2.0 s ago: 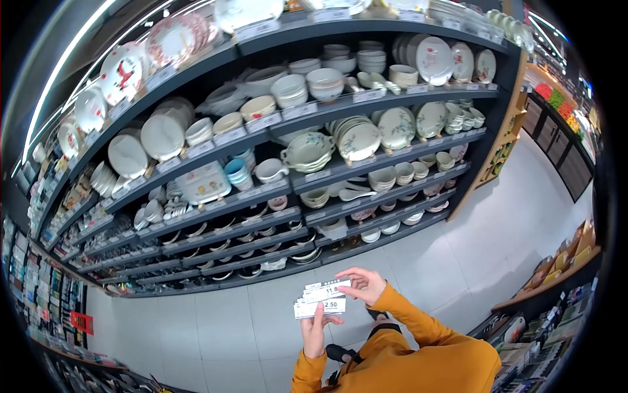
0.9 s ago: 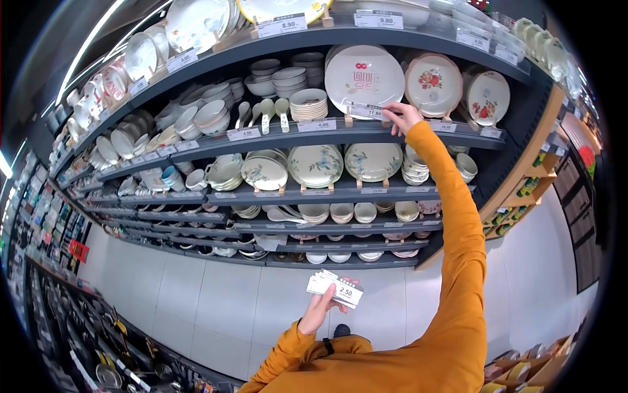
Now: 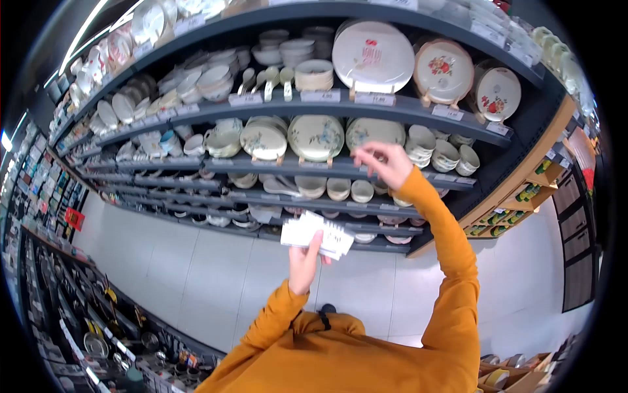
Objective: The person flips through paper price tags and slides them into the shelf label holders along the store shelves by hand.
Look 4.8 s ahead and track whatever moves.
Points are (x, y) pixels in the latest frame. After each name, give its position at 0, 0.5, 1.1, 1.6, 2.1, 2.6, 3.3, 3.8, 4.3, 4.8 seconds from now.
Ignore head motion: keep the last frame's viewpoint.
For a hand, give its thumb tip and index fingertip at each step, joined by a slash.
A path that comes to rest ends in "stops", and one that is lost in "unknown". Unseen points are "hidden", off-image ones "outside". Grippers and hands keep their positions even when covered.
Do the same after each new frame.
stack of paper price tags: (315, 237) (312, 237) (300, 249) (261, 284) (162, 285) (107, 278) (86, 246) (75, 227) (77, 208) (79, 199)
2.50 price tag: (324, 233) (323, 227) (316, 239) (273, 275) (160, 267) (109, 251) (84, 227) (80, 210) (82, 189) (84, 189)
4.00 price tag: hidden hidden hidden hidden hidden (107, 277) (86, 245) (75, 227) (78, 208) (79, 199)
left hand: (319, 233)/(327, 233) (316, 230)/(329, 230) (304, 246)/(319, 244) (261, 277)/(274, 281) (157, 281)/(167, 277) (103, 274)/(110, 270) (84, 243)/(89, 241) (74, 225)/(78, 224) (77, 206)/(80, 205) (78, 197)/(82, 198)
right hand: (361, 158)/(359, 156) (345, 224)/(349, 219) (334, 238)/(333, 230) (283, 281)/(282, 272) (164, 270)/(166, 266) (109, 252)/(111, 247) (83, 226)/(86, 225) (80, 209)/(82, 209) (82, 189)/(84, 189) (84, 190)/(86, 190)

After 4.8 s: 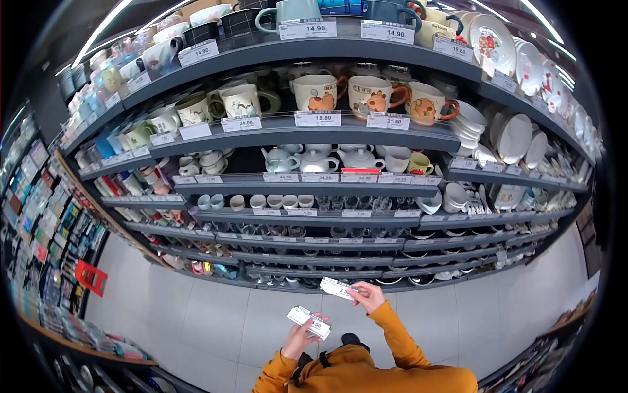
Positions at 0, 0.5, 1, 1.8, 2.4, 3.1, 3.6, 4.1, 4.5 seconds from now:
stack of paper price tags: (309, 322) (289, 327) (325, 323) (328, 320) (321, 318) (322, 320) (331, 303) (336, 275) (346, 266)
2.50 price tag: (339, 289) (345, 263) (368, 180) (329, 206) (327, 208) (332, 212) stops
4.00 price tag: (310, 322) (290, 327) (325, 323) (329, 320) (322, 318) (323, 320) (331, 303) (337, 274) (349, 265)
left hand: (309, 319)/(318, 315) (289, 324)/(298, 321) (325, 319)/(333, 314) (328, 316)/(335, 311) (320, 314)/(328, 308) (321, 316)/(329, 310) (330, 298)/(337, 293) (341, 272)/(345, 264) (354, 265)/(355, 254)
right hand: (349, 292)/(349, 290) (359, 272)/(358, 268) (382, 186)/(380, 184) (342, 204)/(340, 205) (341, 207)/(338, 207) (345, 210)/(342, 208) (343, 216)/(340, 211) (367, 269)/(367, 271) (374, 265)/(377, 269)

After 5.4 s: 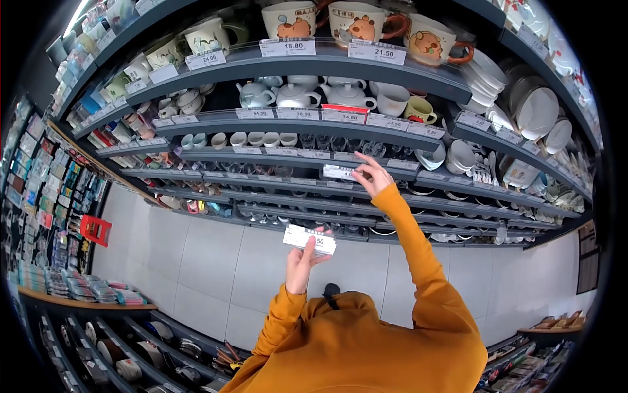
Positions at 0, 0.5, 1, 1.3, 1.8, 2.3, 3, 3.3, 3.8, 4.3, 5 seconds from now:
stack of paper price tags: (309, 240) (309, 258) (314, 260) (313, 262) (315, 260) (317, 259) (323, 235) (330, 222) (330, 227) (319, 232) (242, 252)
4.00 price tag: (341, 173) (346, 157) (373, 152) (373, 149) (375, 150) (379, 159) stops
35.50 price tag: (310, 240) (310, 257) (315, 259) (314, 261) (316, 259) (318, 258) (324, 234) (332, 220) (334, 222) (326, 220) (210, 110)
left hand: (312, 238)/(322, 230) (311, 256)/(319, 249) (317, 258)/(325, 253) (315, 260)/(324, 254) unknown
right hand: (356, 177)/(359, 177) (361, 162)/(364, 160) (387, 155)/(387, 152) (388, 154)/(386, 151) (390, 152)/(389, 149) (394, 158)/(391, 153) (392, 167)/(389, 154) (368, 222)/(368, 219) (366, 221)/(366, 223) (348, 223)/(353, 217) (221, 107)/(227, 102)

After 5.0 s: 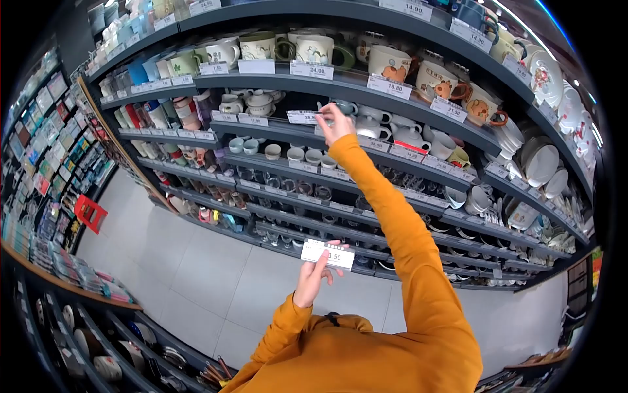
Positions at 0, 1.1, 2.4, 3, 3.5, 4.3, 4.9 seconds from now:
stack of paper price tags: (328, 255) (235, 269) (245, 233) (253, 231) (281, 254) (227, 224) (222, 211)
35.50 price tag: (305, 117) (286, 116) (290, 125) stops
3.50 price tag: (329, 255) (242, 269) (261, 226) (272, 217) (301, 221) (267, 153) (267, 153)
31.00 price tag: hidden hidden hidden (254, 230) (282, 253) (228, 223) (223, 210)
left hand: (326, 251)/(337, 243) (231, 267)/(246, 262) (252, 232)/(260, 229) (257, 230)/(268, 227) (285, 253)/(292, 259) (228, 219)/(240, 224) (222, 209)/(234, 211)
right hand: (318, 117)/(322, 115) (295, 117)/(300, 116) (270, 236)/(273, 223) (284, 225)/(285, 212) (316, 226)/(319, 222) (275, 155)/(277, 153) (273, 152)/(276, 151)

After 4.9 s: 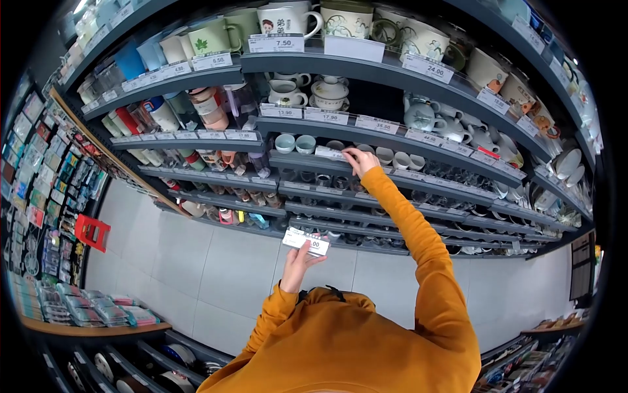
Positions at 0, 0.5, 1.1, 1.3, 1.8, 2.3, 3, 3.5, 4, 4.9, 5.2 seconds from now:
stack of paper price tags: (305, 242) (302, 243) (317, 240) (316, 244) (341, 246) (377, 253) (355, 254) (331, 250) (329, 245) (316, 239) (317, 239)
31.00 price tag: (306, 241) (303, 242) (358, 203) (366, 192) (388, 200) (447, 208) (451, 201) (431, 178) (427, 169) (358, 30) (356, 28)
11.50 price tag: hidden hidden (318, 239) (317, 243) (341, 246) (378, 253) (357, 255) (333, 250) (331, 245) (319, 239) (319, 239)
left hand: (307, 241)/(319, 238) (305, 241)/(313, 241) (321, 236)/(329, 233) (320, 240)/(329, 236) (345, 242)/(353, 239) (381, 252)/(387, 251) (359, 252)/(366, 254) (334, 248)/(341, 248) (334, 243)/(339, 237) (319, 236)/(329, 228) unknown
right hand: (346, 154)/(346, 152) (333, 182)/(335, 176) (381, 208)/(378, 208) (390, 198)/(387, 199) (411, 209)/(405, 209) (459, 220)/(468, 204) (462, 211)/(473, 195) (443, 187)/(452, 169) (437, 178)/(446, 161) (374, 33)/(373, 23) (373, 29)/(373, 23)

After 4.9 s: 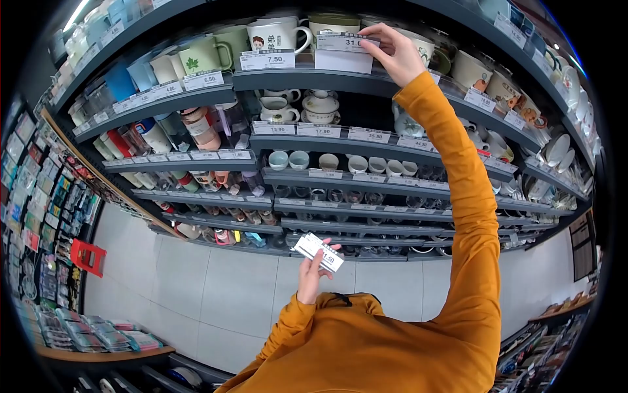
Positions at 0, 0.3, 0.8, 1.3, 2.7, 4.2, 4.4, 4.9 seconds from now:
stack of paper price tags: (318, 253) (319, 253) (320, 254) (320, 257) (307, 218) (288, 243) (284, 244) (281, 239)
31.00 price tag: (346, 43) (345, 41) (347, 42) (343, 50) (348, 63) stops
11.50 price tag: (321, 253) (321, 253) (322, 253) (322, 256) (327, 209) (290, 161) (282, 164) (286, 169)
right hand: (363, 45)/(361, 35) (362, 41)/(361, 35) (361, 43)/(364, 36) (358, 44)/(362, 39) (356, 218)/(353, 205) (307, 163)/(305, 159) (296, 162)/(296, 159) (298, 164)/(296, 162)

